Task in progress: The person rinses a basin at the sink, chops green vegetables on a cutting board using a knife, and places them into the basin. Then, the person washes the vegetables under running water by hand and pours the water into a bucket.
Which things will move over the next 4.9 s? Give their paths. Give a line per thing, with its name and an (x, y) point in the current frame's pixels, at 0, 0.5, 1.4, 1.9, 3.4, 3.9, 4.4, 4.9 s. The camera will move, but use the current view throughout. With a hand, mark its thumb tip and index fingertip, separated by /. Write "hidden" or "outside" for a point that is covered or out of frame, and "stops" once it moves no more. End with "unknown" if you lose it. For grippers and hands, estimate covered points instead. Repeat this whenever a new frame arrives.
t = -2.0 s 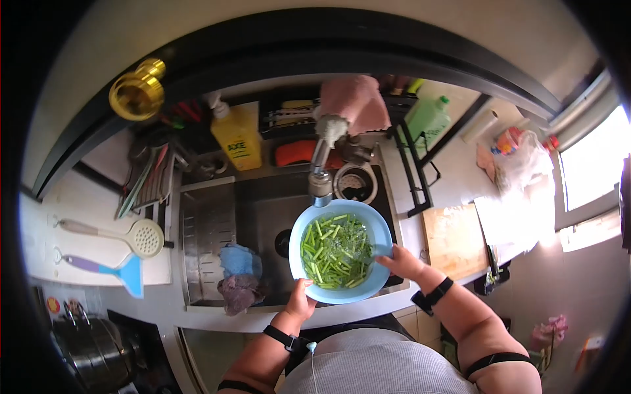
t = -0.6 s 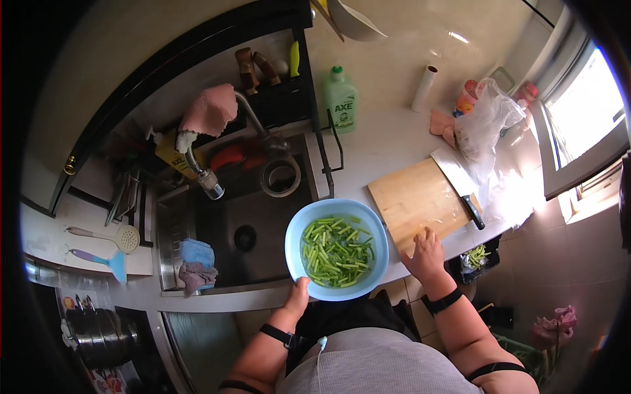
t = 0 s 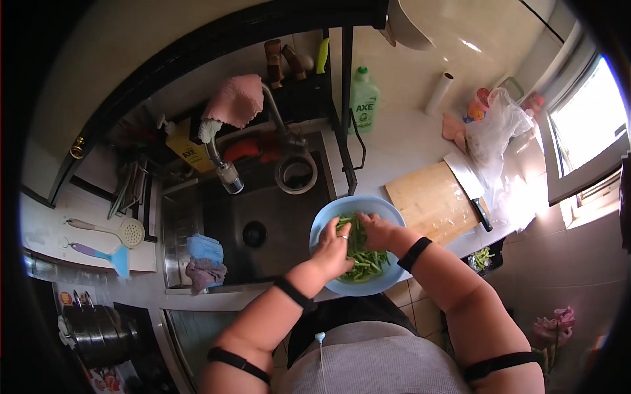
chopped green vegetable stalks: (360, 253) (359, 262) (357, 259) (359, 260) (358, 261) (358, 263) stops
left hand: (350, 258)/(345, 223) (354, 254)/(352, 246) (349, 290)/(353, 241) (359, 234)/(353, 235) (348, 255)/(349, 224) (346, 286)/(349, 245) (356, 243)/(353, 244) (347, 265)/(354, 235)
right hand: (366, 240)/(362, 213) (364, 271)/(363, 248) (372, 287)/(362, 243) (367, 254)/(363, 237) (362, 252)/(359, 224) (366, 287)/(364, 251) (361, 263)/(362, 252) (361, 258)/(357, 229)

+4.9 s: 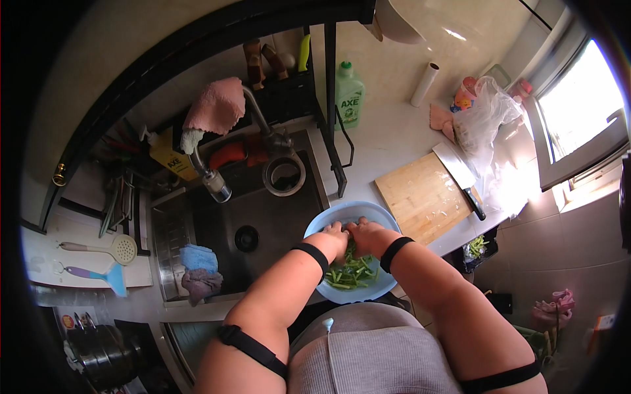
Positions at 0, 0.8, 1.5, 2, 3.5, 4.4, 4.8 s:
chopped green vegetable stalks: (351, 265) (353, 266) (351, 264) (352, 269) (354, 262) (352, 254) (342, 253)
left hand: (342, 265)/(347, 233) (350, 239)/(344, 246) (341, 287)/(342, 244) (351, 274)/(346, 253) (346, 251)/(345, 236) (322, 269)/(312, 267) (317, 280)/(319, 282)
right hand: (356, 257)/(350, 227) (356, 259)/(357, 245) (359, 283)/(357, 248) (356, 277)/(355, 261) (361, 254)/(352, 235) (393, 247)/(396, 238) (387, 249)/(385, 247)

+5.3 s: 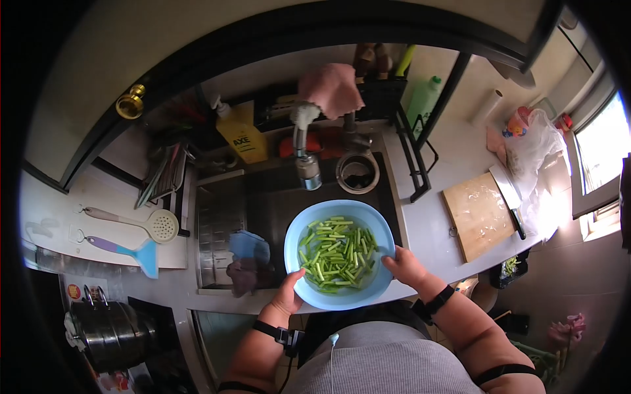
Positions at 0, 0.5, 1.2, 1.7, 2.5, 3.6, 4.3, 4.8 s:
light blue plastic basin: (339, 255) (293, 248) (303, 250) (305, 245) (304, 242) (319, 242) (408, 275) (510, 308)
chopped green vegetable stalks: (337, 254) (292, 248) (308, 246) (311, 239) (310, 235) (322, 235) (416, 273) (515, 312)
left hand: (302, 270)/(313, 264) (265, 270)/(275, 261) (274, 275)/(281, 263) (277, 270)/(283, 256) (277, 266)/(282, 255) (284, 263)/(293, 251) (384, 302)/(388, 279) (505, 324)/(503, 307)
right hand: (385, 258)/(384, 257) (328, 242)/(321, 225) (325, 242)/(325, 221) (326, 235)/(327, 214) unknown

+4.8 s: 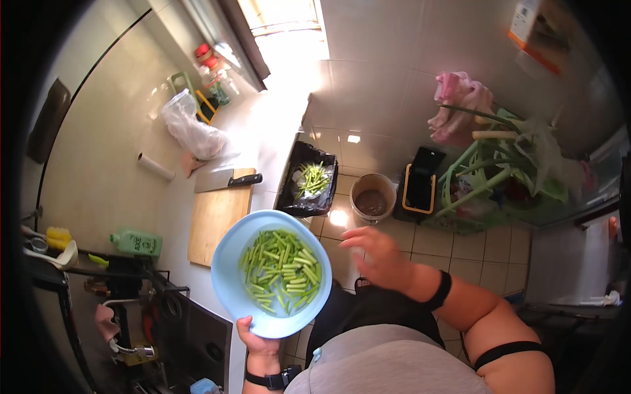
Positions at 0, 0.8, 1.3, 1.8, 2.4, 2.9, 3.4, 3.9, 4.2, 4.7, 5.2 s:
light blue plastic basin: (271, 274) (336, 235) (356, 277) (343, 277) (340, 274) (351, 274) (358, 265) (357, 261) stops
chopped green vegetable stalks: (280, 270) (338, 230) (358, 271) (343, 272) (342, 268) (353, 268) (360, 258) (358, 255) stops
beige plastic bucket: (373, 198) (373, 198) (373, 198) (374, 198) (373, 236) stops
left hand: (247, 318)/(252, 292) (303, 255)/(311, 242) (333, 292)/(335, 285) (326, 292)/(327, 286) (324, 289)/(325, 284) (332, 290)/(334, 286) (337, 288)/(338, 283) (337, 284)/(337, 279) (336, 282)/(336, 277) (336, 280)/(335, 274) (337, 282)/(331, 273)
right hand: (356, 257)/(348, 247) (399, 236)/(403, 234) (388, 229)/(390, 223) (377, 227)/(377, 220) (382, 259)/(382, 254) (375, 254)/(369, 242) (373, 250)/(369, 238) (369, 249)/(366, 236) (368, 247)/(364, 234) stops

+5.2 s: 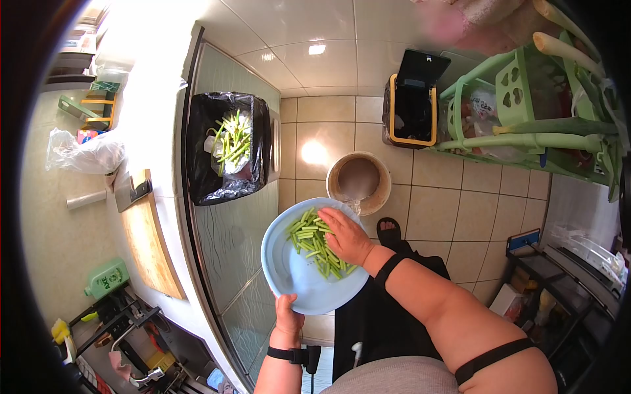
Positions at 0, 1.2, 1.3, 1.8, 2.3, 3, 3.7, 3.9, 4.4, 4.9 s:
left hand: (291, 297)/(288, 274) (295, 296)/(286, 273) (295, 296)/(284, 273) (300, 298)/(281, 270) (306, 299)/(277, 268) (313, 299)/(272, 272) (322, 301)/(273, 277) (323, 301)/(273, 277) (330, 300)/(276, 274) (331, 299)/(277, 273)

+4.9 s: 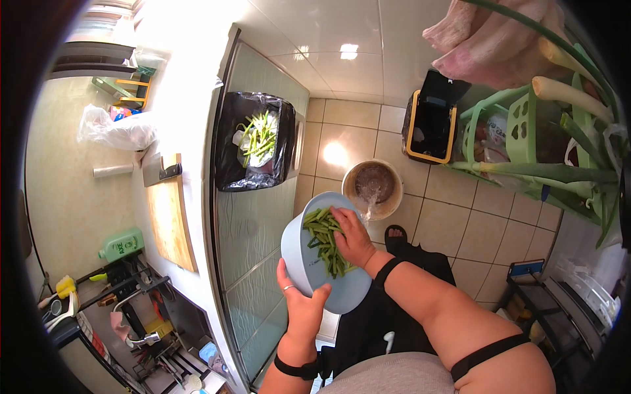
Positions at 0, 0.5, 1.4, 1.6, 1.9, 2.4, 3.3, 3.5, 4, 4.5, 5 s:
light blue plastic basin: (326, 253) (302, 277) (198, 360) (194, 358) (185, 344) (180, 339) stops
chopped green vegetable stalks: (325, 240) (303, 259) (195, 357) (193, 357) (186, 345) (180, 340) (185, 340) stops
metal faucet handle: hidden hidden (139, 318) (139, 318) (136, 301) stops
left hand: (324, 288)/(282, 259) (280, 315)/(266, 283) (211, 379)/(208, 367) (207, 378)/(206, 366) (200, 363)/(198, 353) (194, 357)/(191, 348) (193, 353)/(192, 344) (194, 356)/(191, 346) (193, 354)/(191, 343) stops
right hand: (339, 233)/(335, 209) (314, 258)/(308, 232) (155, 357)/(159, 356) (156, 331)/(153, 326) (145, 299)/(139, 295) (158, 318)/(156, 316) (190, 344)/(188, 342) (183, 334)/(185, 334) (198, 348)/(191, 337) (197, 349)/(194, 346) (189, 340)/(178, 332)

